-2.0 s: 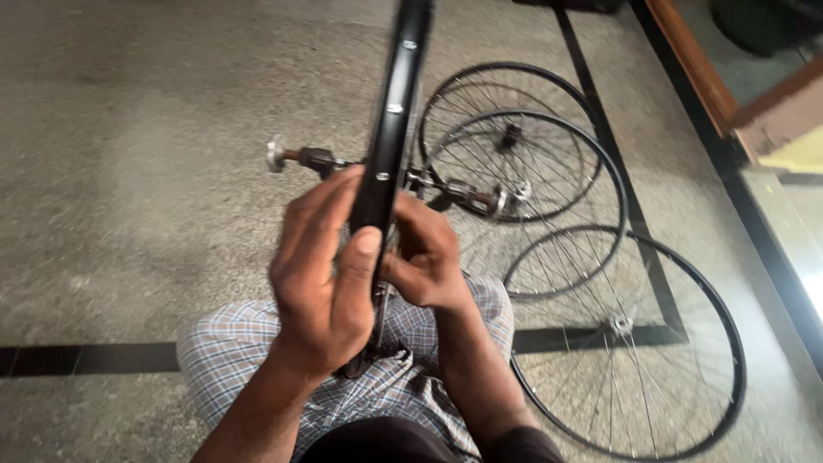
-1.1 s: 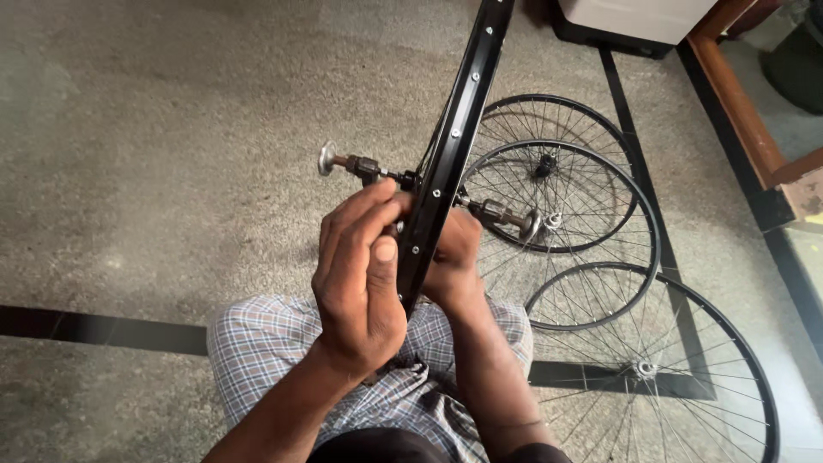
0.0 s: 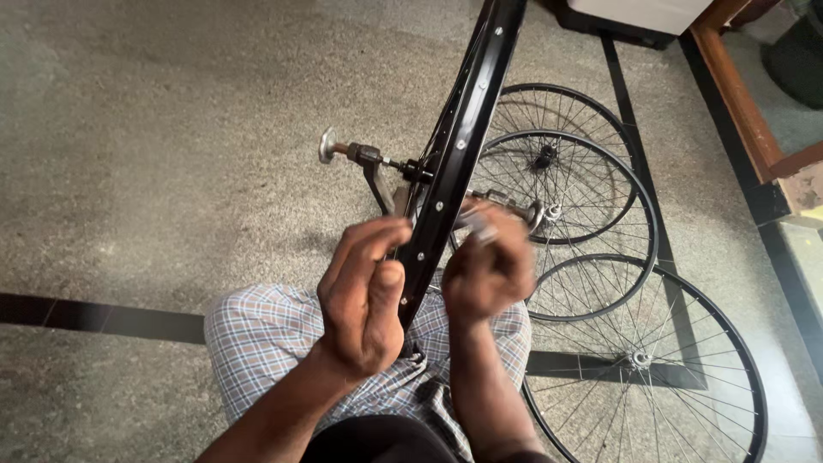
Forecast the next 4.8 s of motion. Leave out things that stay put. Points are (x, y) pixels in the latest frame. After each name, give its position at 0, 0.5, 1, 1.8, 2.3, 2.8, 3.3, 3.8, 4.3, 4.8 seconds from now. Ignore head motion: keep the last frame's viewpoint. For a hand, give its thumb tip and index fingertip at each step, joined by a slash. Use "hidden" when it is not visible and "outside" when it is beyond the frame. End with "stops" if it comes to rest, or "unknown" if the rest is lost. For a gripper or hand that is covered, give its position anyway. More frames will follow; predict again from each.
small round metal spoke wrench: (477, 225) hidden hidden hidden hidden hidden (436, 263) hidden hidden hidden
left hand: (388, 262)/(406, 227) (393, 253)/(401, 212) (406, 245)/(413, 214) (425, 232)/(422, 192) (396, 220)/(404, 185) (409, 249)/(396, 206) (384, 254)/(396, 225) (412, 227)/(417, 195) (420, 216)/(430, 192) (418, 221)/(421, 200)
right hand: (482, 231)/(478, 225) (433, 246)/(421, 219) (433, 275)/(428, 268) (442, 271)/(420, 237) (406, 253)/(401, 227) (397, 218)/(437, 230) (416, 263)/(430, 255) (431, 249)/(410, 215) (414, 234)/(438, 216) (427, 274)/(433, 261)

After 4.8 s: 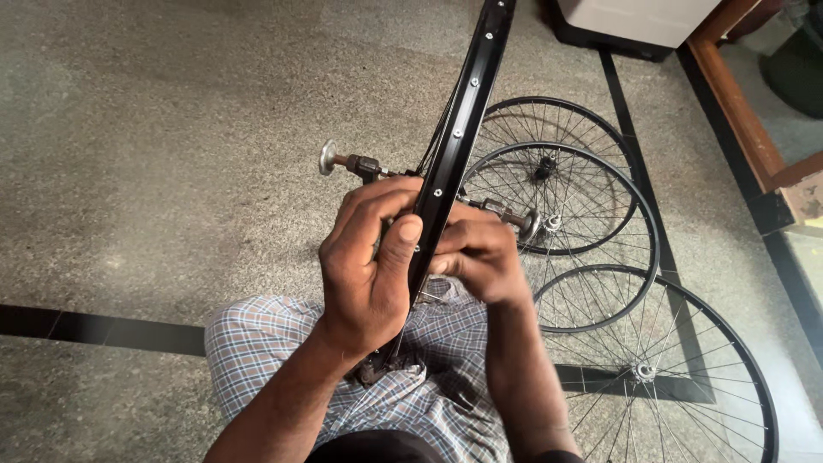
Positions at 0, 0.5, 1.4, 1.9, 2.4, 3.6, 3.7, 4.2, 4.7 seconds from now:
black spoked bicycle wheel: (441, 184) (441, 177) (395, 176) (430, 173) stops
small round metal spoke wrench: hidden hidden (420, 253) (460, 275) (437, 283) (427, 291) (430, 290) (429, 295) hidden
left hand: (416, 219)/(420, 199) (415, 227)/(411, 205) (410, 84)/(406, 56) (344, 278)/(360, 302) (375, 288)/(378, 291) stops
right hand: (426, 272)/(432, 259) (389, 249)/(392, 229) (421, 278)/(431, 260) (464, 277)/(464, 278) (437, 282)/(438, 285) (427, 291)/(428, 286) (430, 287)/(430, 279) (429, 295)/(428, 287) (420, 313)/(420, 307)

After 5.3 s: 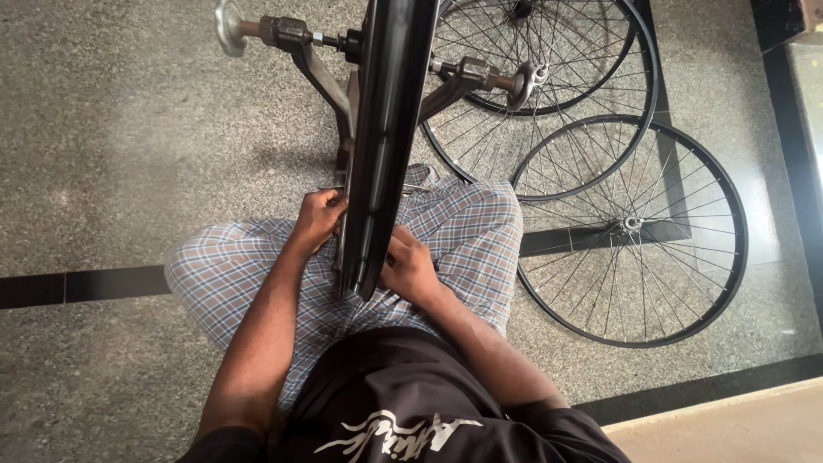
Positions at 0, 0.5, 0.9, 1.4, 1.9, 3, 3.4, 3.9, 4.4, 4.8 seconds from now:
black spoked bicycle wheel: (395, 64) (395, 64) (395, 64) (395, 64) (384, 65) (394, 93) (418, 105) (432, 92) stops
left hand: (351, 197)/(352, 203) (352, 196)/(352, 203) (352, 197)/(352, 200) (352, 196)/(352, 202) (350, 195)/(351, 203) (355, 305)/(334, 242) (380, 262)/(356, 202) (393, 260)/(373, 196) (390, 272)/(362, 198) (388, 274)/(365, 203)
right hand: (374, 253)/(371, 235) (371, 250)/(370, 236) (368, 250)/(369, 233) (368, 256)/(367, 240) (361, 297)/(358, 292) (381, 222)/(389, 216) (414, 186)/(382, 150) (366, 193)/(429, 196) (377, 152)/(397, 118) (414, 257)/(366, 170)

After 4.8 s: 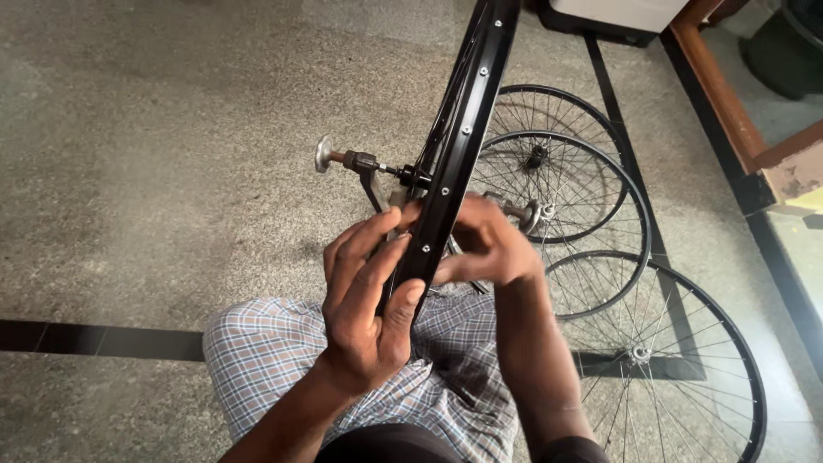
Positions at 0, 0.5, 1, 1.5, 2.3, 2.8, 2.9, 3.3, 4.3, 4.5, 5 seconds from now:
black spoked bicycle wheel: (446, 183) (437, 176) (434, 180) (430, 181) (413, 180) (422, 187) (425, 183) (426, 184) (452, 186) (451, 186) (426, 186)
left hand: (419, 282)/(408, 236) (398, 293)/(388, 256) (401, 280)/(394, 247) (407, 280)/(398, 232) (403, 277)/(404, 229) (373, 282)/(386, 234) (376, 279)/(388, 234) (415, 244)/(409, 208) (471, 166)/(454, 80) (470, 160)/(453, 76) (446, 164)/(429, 92)
right hand: (434, 282)/(408, 223) (398, 173)/(434, 180) (426, 254)/(425, 239) (399, 269)/(411, 234) (410, 296)/(413, 269) (412, 302)/(391, 259) (399, 284)/(401, 253) (408, 243)/(420, 235) (428, 299)/(409, 253) (421, 254)/(444, 267) (423, 265)/(432, 249)

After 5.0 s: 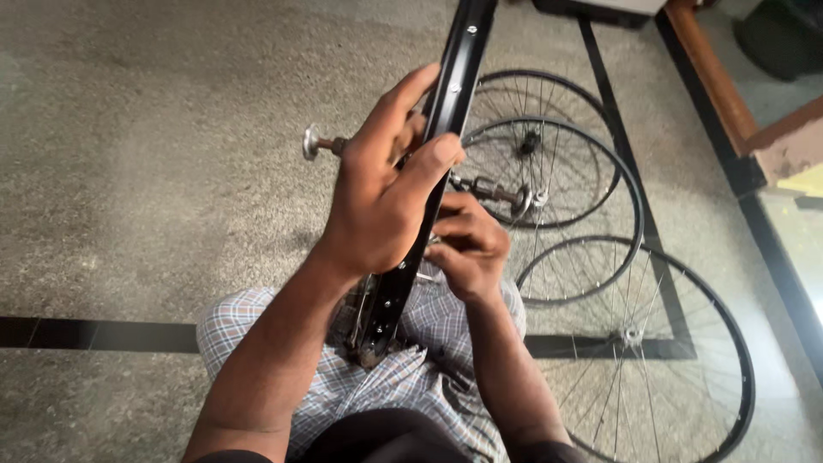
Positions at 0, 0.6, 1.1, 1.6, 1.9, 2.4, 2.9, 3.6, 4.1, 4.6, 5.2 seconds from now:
black spoked bicycle wheel: (430, 168) (414, 161) (414, 161) (414, 161) (414, 161) (414, 162) (412, 162) (408, 157) (396, 164) (428, 169) (441, 177)
small round metal spoke wrench: (433, 237) hidden hidden hidden hidden hidden hidden hidden (421, 271) (424, 268) hidden
left hand: (451, 139)/(435, 64) (339, 292)/(341, 292) (353, 302)/(353, 293) (353, 302)/(355, 289) (355, 312)/(361, 290) (358, 322)/(364, 290) (366, 321)/(368, 308) (368, 306)/(362, 307) (367, 289)/(369, 285) (386, 295)/(393, 278) (401, 269)/(385, 219)
right hand: (426, 247)/(435, 231) (449, 244)/(447, 235) (412, 238)/(419, 236) (415, 233)/(420, 234) (413, 236)/(419, 232) (411, 233)/(419, 230) (411, 233)/(419, 231) (415, 239)/(421, 235) (421, 271)/(422, 267) (398, 284)/(412, 271) (420, 257)/(399, 219)

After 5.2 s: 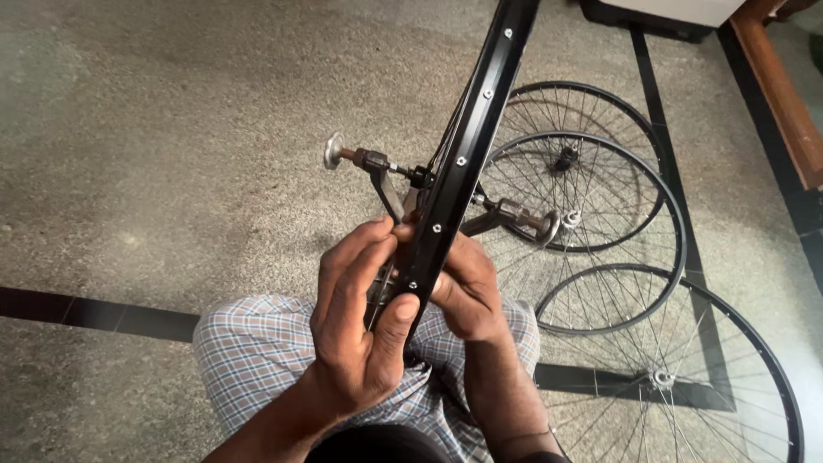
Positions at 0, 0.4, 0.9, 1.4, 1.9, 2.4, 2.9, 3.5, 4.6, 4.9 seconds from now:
black spoked bicycle wheel: (453, 184) (456, 182) (415, 164) (437, 159) (434, 160) (445, 162) (432, 160) (414, 154) (414, 159) (425, 158)
left hand: (400, 297)/(387, 239) (387, 266)/(392, 219) (363, 312)/(389, 307) (395, 282)/(396, 270) (393, 281)/(389, 262) (369, 311)/(376, 309) (397, 276)/(394, 242) (404, 252)/(405, 245) (400, 288)/(394, 282) (375, 303)/(389, 301)
right hand: (424, 276)/(404, 233) (401, 237)/(441, 224) (390, 339)/(391, 332) (398, 297)/(399, 285) (399, 296)/(396, 283) (405, 326)/(400, 314) (398, 285)/(400, 272) (429, 283)/(427, 256) (393, 315)/(397, 300) (391, 348)/(392, 338)

